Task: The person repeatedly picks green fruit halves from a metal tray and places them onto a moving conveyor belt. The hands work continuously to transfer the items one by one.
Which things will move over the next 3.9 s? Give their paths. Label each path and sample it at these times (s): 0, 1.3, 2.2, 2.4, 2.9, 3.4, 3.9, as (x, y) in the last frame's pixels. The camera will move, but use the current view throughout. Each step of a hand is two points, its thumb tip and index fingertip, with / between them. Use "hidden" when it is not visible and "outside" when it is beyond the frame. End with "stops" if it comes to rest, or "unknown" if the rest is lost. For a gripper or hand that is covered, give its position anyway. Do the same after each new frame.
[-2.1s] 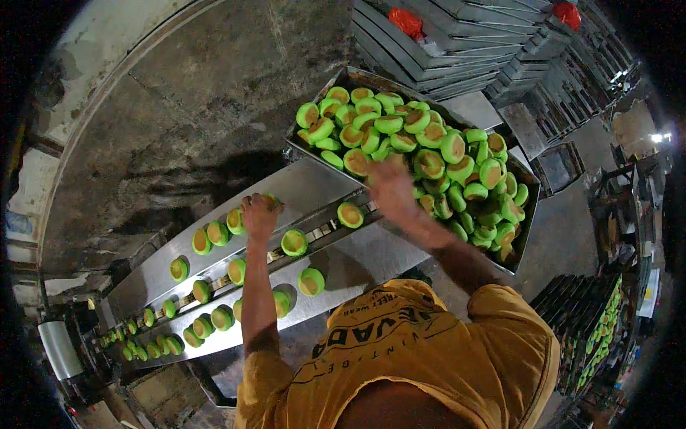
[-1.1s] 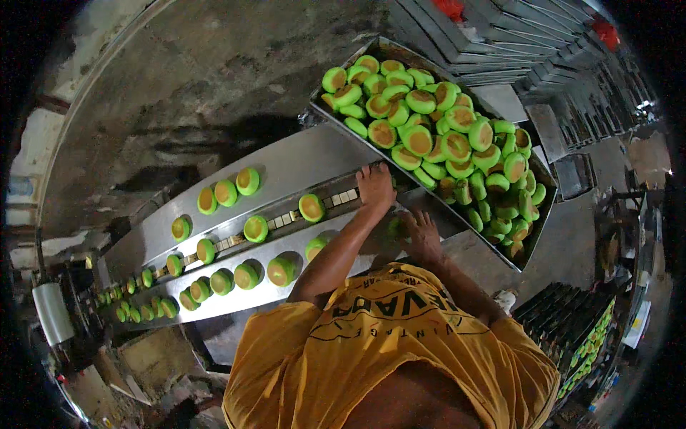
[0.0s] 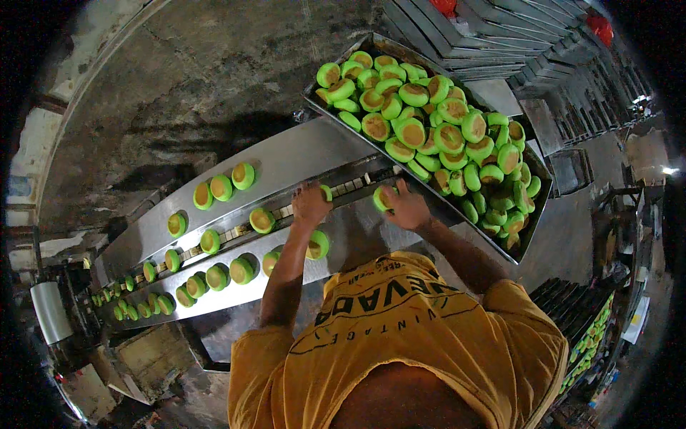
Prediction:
green bun with brown center: hidden (340, 224) (265, 220) (254, 221) hidden hidden hidden
green bun with brown center: hidden (413, 201) (334, 187) (334, 187) hidden hidden hidden
green bun with brown center: hidden hidden (393, 202) (371, 184) hidden hidden hidden
green bun with brown center: hidden hidden hidden hidden hidden (372, 146) (319, 189)
green bun with brown center: hidden hidden hidden hidden (415, 140) (400, 204) (393, 205)
left hand: (331, 205)/(317, 186) (339, 240)/(339, 208) (294, 205)/(279, 189) (263, 221)/(255, 210) (382, 143)/(383, 129) (381, 153)/(370, 135) (325, 198)/(309, 181)
right hand: (390, 216)/(387, 187) (391, 229)/(384, 203) (390, 215)/(392, 188) (372, 199)/(371, 173) (426, 148)/(430, 126) (390, 221)/(392, 197) (389, 219)/(390, 196)

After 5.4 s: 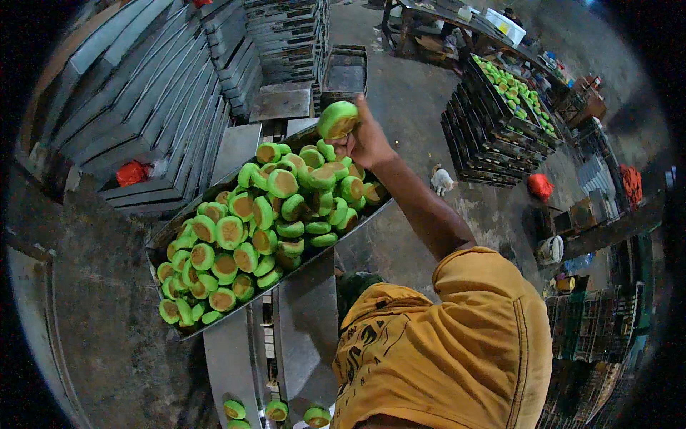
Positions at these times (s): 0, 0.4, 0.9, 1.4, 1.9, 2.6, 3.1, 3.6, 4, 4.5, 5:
green bun with brown center: (338, 120) (292, 195) (278, 337) (271, 381) (271, 381) (271, 381) hidden hidden hidden hidden hidden
green bun with brown center: (234, 410) (234, 410) (234, 410) (232, 409) (266, 385) (264, 420) hidden hidden hidden hidden hidden
green bun with brown center: hidden hidden hidden (245, 300) (273, 328) outside outside outside hidden hidden hidden
green bun with brown center: (240, 427) (240, 427) (240, 427) (240, 427) (240, 427) (240, 427) (240, 427) (236, 420) (266, 368) hidden hidden
green bun with brown center: hidden hidden hidden hidden hidden hidden (235, 293) (263, 328) (262, 314) (280, 427) (280, 427)
green bun with brown center: hidden hidden hidden hidden hidden hidden hidden hidden hidden (196, 286) (199, 350)
green bun with brown center: hidden hidden hidden hidden hidden hidden hidden hidden hidden (228, 240) (230, 343)
left hand: (262, 369)/(254, 369) (268, 403)/(264, 401) (269, 401)/(261, 406) (237, 398)/(216, 402) (277, 374)/(257, 387) (274, 401)/(270, 412) (270, 365)/(255, 371) (249, 419)/(228, 421) (278, 363)/(254, 365) (217, 280)/(197, 280) (229, 333)/(221, 328)
right hand: (357, 96)/(330, 113) (281, 196)/(268, 195) (266, 333)/(250, 332) (254, 309)/(230, 291) (297, 319)/(288, 316) (235, 314)/(224, 313) (252, 301)/(236, 286) (263, 331)/(262, 337) (265, 318)/(253, 310) (242, 262)/(236, 251) (285, 309)/(267, 298)

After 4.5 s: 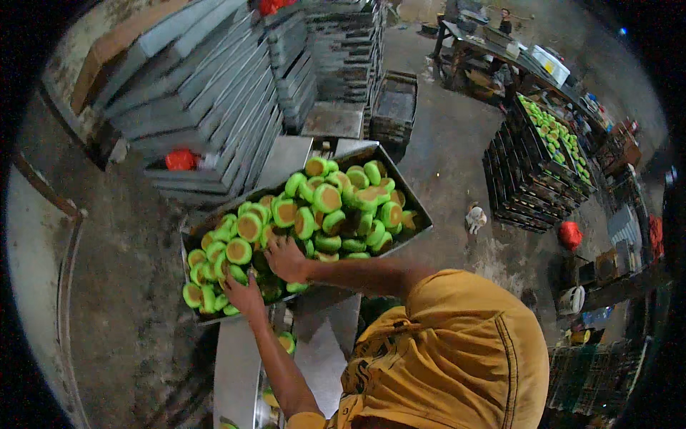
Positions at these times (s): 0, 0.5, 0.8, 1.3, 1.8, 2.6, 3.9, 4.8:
green bun with brown center: (236, 276) (222, 334) (228, 398) outside outside hidden hidden hidden
green bun with brown center: (272, 241) (257, 333) (252, 385) (229, 417) (229, 417) hidden hidden hidden
green bun with brown center: hidden hidden hidden (315, 318) (281, 332) (268, 419) hidden hidden
green bun with brown center: hidden hidden hidden hidden hidden (319, 319) (280, 337) hidden
green bun with brown center: hidden hidden hidden hidden hidden hidden (266, 273) (271, 351)
left hand: (247, 277)/(228, 272) (247, 329)/(240, 322) (259, 367)/(251, 366) (275, 375)/(263, 379) (279, 391)/(264, 394) (261, 292)/(243, 289) (279, 268)/(270, 268) (292, 342)/(281, 337)
right hand: (275, 265)/(272, 254) (307, 317)/(292, 304) (345, 328)/(323, 322) (332, 320)/(316, 307) (278, 317)/(275, 311) (334, 321)/(312, 303) (303, 256)/(290, 251) (299, 290)/(274, 270)

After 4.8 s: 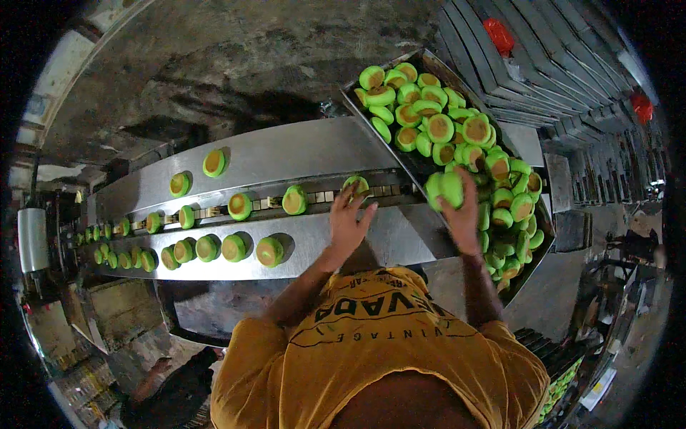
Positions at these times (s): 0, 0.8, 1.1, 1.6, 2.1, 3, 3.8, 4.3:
green bun with brown center: (356, 187) (234, 210) hidden hidden hidden hidden hidden hidden
green bun with brown center: (436, 191) (297, 191) (272, 200) (239, 204) hidden hidden hidden hidden
green bun with brown center: (452, 189) (363, 202) (363, 202) (324, 195) (270, 203) hidden hidden hidden
green bun with brown center: hidden (329, 256) (336, 256) (381, 188) (337, 194) (337, 194) hidden hidden
green bun with brown center: hidden hidden hidden hidden (432, 201) (334, 188) hidden hidden
green bun with brown center: hidden hidden hidden hidden (461, 179) (392, 214) hidden hidden
green bun with brown center: hidden hidden hidden hidden hidden hidden (403, 93) (357, 185)
green bun with brown center: hidden hidden hidden hidden hidden hidden (434, 128) (447, 147)
left hand: (371, 206)/(368, 191) (300, 194)/(292, 180) (309, 190)/(303, 175) (317, 202)/(316, 179) (437, 195)/(436, 178) (340, 198)/(326, 180) (412, 114)/(420, 95) (373, 208)/(371, 188)
right hand: (438, 202)/(454, 173) (355, 230)/(357, 208) (340, 257)/(339, 239) (384, 204)/(384, 187) (457, 194)/(466, 177) (389, 226)/(400, 201) (438, 130)/(449, 120) (439, 150)/(455, 137)

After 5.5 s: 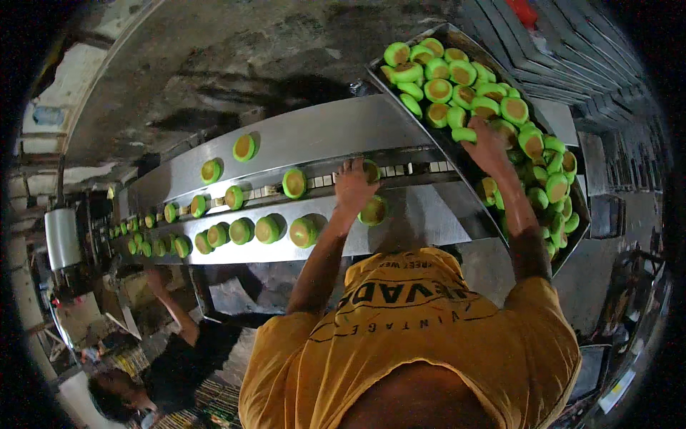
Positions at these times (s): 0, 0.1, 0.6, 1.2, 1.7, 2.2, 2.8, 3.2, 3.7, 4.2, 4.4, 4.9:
green bun with brown center: (369, 172) (358, 164) (321, 177) (321, 177) hidden hidden hidden hidden hidden hidden hidden hidden
green bun with brown center: (372, 210) (372, 210) (376, 205) (341, 172) (312, 174) hidden hidden hidden hidden hidden hidden hidden
green bun with brown center: (465, 135) (437, 185) (437, 193) (475, 159) (475, 159) (475, 159) hidden hidden hidden hidden hidden hidden
green bun with brown center: hidden hidden hidden hidden (523, 173) (399, 159) (297, 177) (297, 177) (297, 177) hidden hidden hidden
green bun with brown center: hidden hidden hidden hidden (560, 185) (494, 201) (422, 198) (430, 186) (400, 167) (400, 167) hidden hidden
green bun with brown center: hidden hidden hidden hidden hidden hidden (400, 182) (372, 167) (329, 173) (243, 189) hidden hidden
green bun with brown center: hidden hidden hidden hidden hidden hidden hidden (372, 205) (372, 205) (374, 209) (401, 176) (296, 183)
green bun with brown center: hidden hidden hidden hidden hidden hidden hidden hidden hidden (499, 128) (496, 129) (379, 165)
left hand: (377, 182)/(359, 157) (370, 178)/(347, 159) (376, 226)/(378, 192) (389, 168)/(380, 152) (487, 192)/(481, 172) (381, 180)/(383, 155) (378, 190)/(378, 174) (366, 171)/(362, 154) (352, 181)/(350, 164) (371, 222)/(378, 194) (404, 194)/(394, 161) (404, 170)/(400, 160)
right hand: (462, 142)/(467, 124) (438, 187)/(439, 171) (427, 212)/(439, 180) (461, 177)/(467, 165) (550, 187)/(565, 180) (489, 206)/(498, 193) (429, 197)/(429, 178) (431, 184)/(429, 167) (461, 162)/(461, 151) (498, 140)/(508, 117) (494, 145)/(500, 110) (417, 169)/(426, 134)

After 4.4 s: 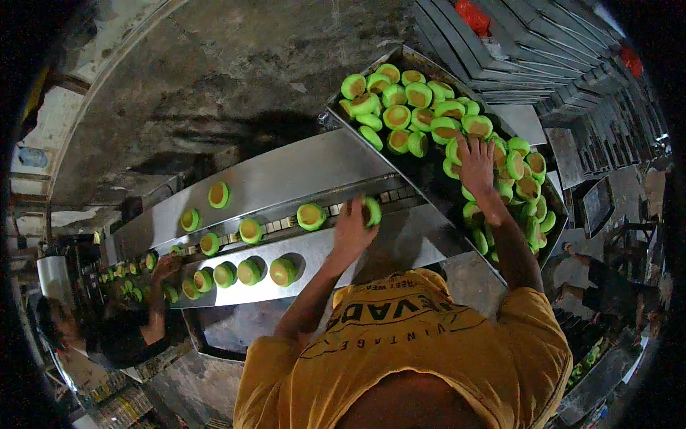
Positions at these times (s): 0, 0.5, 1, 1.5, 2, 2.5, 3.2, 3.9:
green bun with brown center: (369, 211) (270, 229) hidden hidden hidden hidden hidden hidden
green bun with brown center: (458, 150) (347, 203) (308, 217) (308, 217) hidden hidden hidden hidden
green bun with brown center: hidden (366, 202) (345, 243) (337, 206) (293, 219) (293, 219) hidden hidden
green bun with brown center: hidden hidden (463, 139) (432, 162) (327, 210) (318, 208) (268, 226) hidden
green bun with brown center: hidden hidden hidden (349, 242) (349, 242) (349, 242) (361, 225) (341, 208)
green bun with brown center: hidden hidden hidden hidden (390, 222) (379, 199) (331, 208) (331, 208)
green bun with brown center: hidden hidden hidden hidden hidden hidden (436, 164) (404, 178)
left hand: (374, 227)/(361, 197) (371, 205)/(367, 194) (352, 256)/(341, 228) (345, 211)/(327, 192) (316, 205)/(333, 199) (330, 215)/(306, 201) (371, 237)/(352, 211) (390, 176)/(384, 164)
right hand: (459, 164)/(460, 130) (383, 203)/(388, 167) (459, 140)/(469, 130) (432, 162)/(440, 146) (392, 230)/(397, 211) (379, 217)/(386, 197) (437, 173)/(440, 150) (424, 155)/(430, 147)

